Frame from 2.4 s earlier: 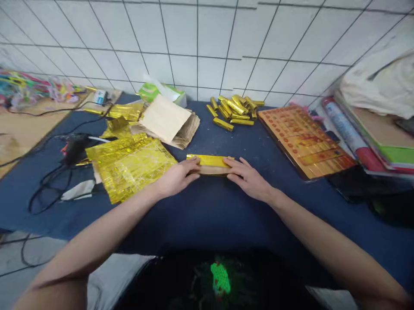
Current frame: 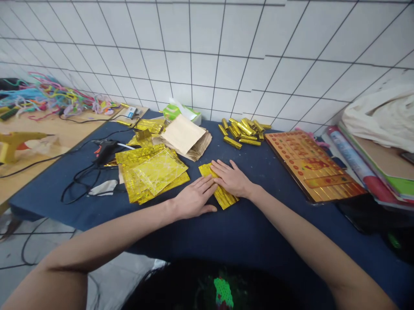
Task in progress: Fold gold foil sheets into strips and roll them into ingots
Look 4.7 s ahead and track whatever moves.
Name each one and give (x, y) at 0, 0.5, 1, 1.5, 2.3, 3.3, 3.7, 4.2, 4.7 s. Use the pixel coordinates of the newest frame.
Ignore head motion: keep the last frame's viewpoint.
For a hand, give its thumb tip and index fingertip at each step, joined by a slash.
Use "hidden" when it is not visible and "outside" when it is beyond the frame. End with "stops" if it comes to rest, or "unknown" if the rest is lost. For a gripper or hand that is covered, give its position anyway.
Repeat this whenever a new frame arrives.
left hand: (217, 211)/(219, 186) (214, 201)/(213, 180) (215, 200)/(216, 180) (215, 201)/(218, 179) (215, 201)/(220, 180) (222, 222)/(224, 194) (226, 263)/(226, 212) stops
right hand: (215, 179)/(209, 167) (218, 181)/(217, 169) (219, 181)/(215, 171) (213, 191)/(215, 172) (215, 193)/(216, 171) (210, 183)/(206, 168) (208, 187)/(208, 168) (207, 193)/(210, 169) (209, 181)/(208, 164)

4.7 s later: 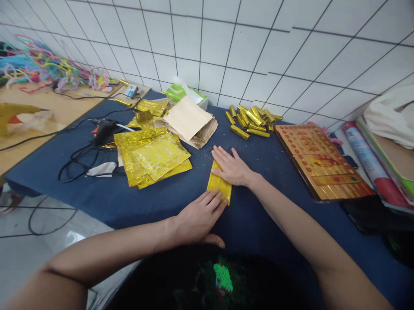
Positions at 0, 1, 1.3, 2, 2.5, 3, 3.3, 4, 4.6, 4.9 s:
folded gold foil sheet: (221, 180) (222, 178) (222, 176) (223, 176) (222, 177) (223, 175) (224, 170) stops
left hand: (227, 252)/(228, 202) (224, 257)/(231, 204) (225, 258)/(231, 205) (230, 250)/(235, 205) (209, 184)/(216, 184) (212, 197)/(221, 191) (217, 184)/(218, 187) (210, 179)/(209, 182) (214, 186)/(215, 187) (215, 185)/(214, 186)
right hand: (212, 170)/(211, 153) (211, 168)/(213, 148) (202, 196)/(199, 170) (231, 174)/(225, 173) (233, 196)/(225, 194) (234, 192)/(229, 194) (233, 187)/(233, 192) (233, 185)/(233, 193) (234, 187)/(235, 194) (233, 188)/(236, 195)

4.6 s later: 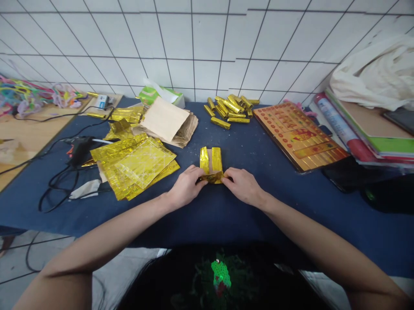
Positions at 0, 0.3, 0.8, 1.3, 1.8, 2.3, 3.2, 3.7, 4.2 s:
left hand: (204, 181)/(205, 182) (205, 180)/(205, 181) (203, 180)/(203, 174) (204, 181)/(206, 166) (202, 182)/(213, 171) (204, 181)/(213, 171) (200, 181)/(212, 171) (211, 192)/(213, 172) (214, 201)/(218, 174)
right hand: (223, 177)/(226, 185) (222, 179)/(227, 185) (223, 177)/(227, 184) (222, 180)/(216, 169) (222, 181)/(214, 169) (222, 180)/(221, 172) (215, 199)/(210, 181) (220, 177)/(218, 173) (222, 182)/(216, 170)

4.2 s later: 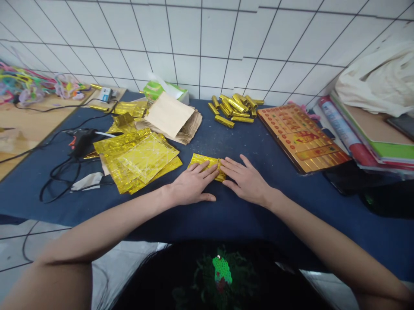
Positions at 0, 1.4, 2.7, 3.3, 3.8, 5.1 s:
folded gold foil sheet: (209, 168) (206, 170) (214, 176) (214, 176) (214, 175) (213, 169)
right hand: (225, 180)/(218, 168) (221, 167)/(216, 152) (223, 160)/(219, 162) (232, 177)/(220, 170) (227, 186)/(221, 184) (223, 178)/(219, 174)

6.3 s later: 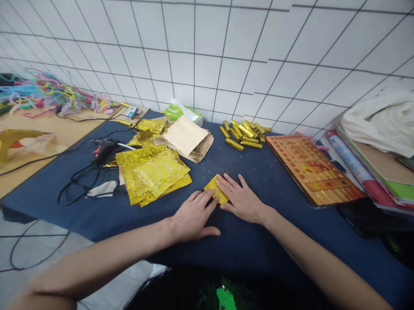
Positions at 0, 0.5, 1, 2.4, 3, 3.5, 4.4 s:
left hand: (221, 234)/(219, 200) (228, 236)/(222, 198) (228, 235)/(221, 199) (225, 241)/(224, 200) (225, 244)/(222, 203) (224, 243)/(222, 201) (224, 232)/(226, 201)
right hand: (220, 205)/(215, 182) (220, 192)/(216, 174) (222, 194)/(211, 187) (224, 201)/(220, 177) (217, 209)/(213, 183) (217, 219)/(211, 188) unknown

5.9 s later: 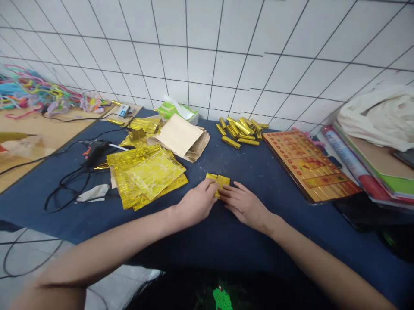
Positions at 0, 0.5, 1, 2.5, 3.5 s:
left hand: (215, 197)/(222, 187) (222, 177)/(219, 179) (219, 176)/(216, 172) (223, 225)/(222, 200) (213, 205)/(221, 201)
right hand: (228, 204)/(218, 200) (227, 205)/(218, 198) (227, 205)/(219, 198) (212, 176)/(218, 175) (225, 204)/(223, 201)

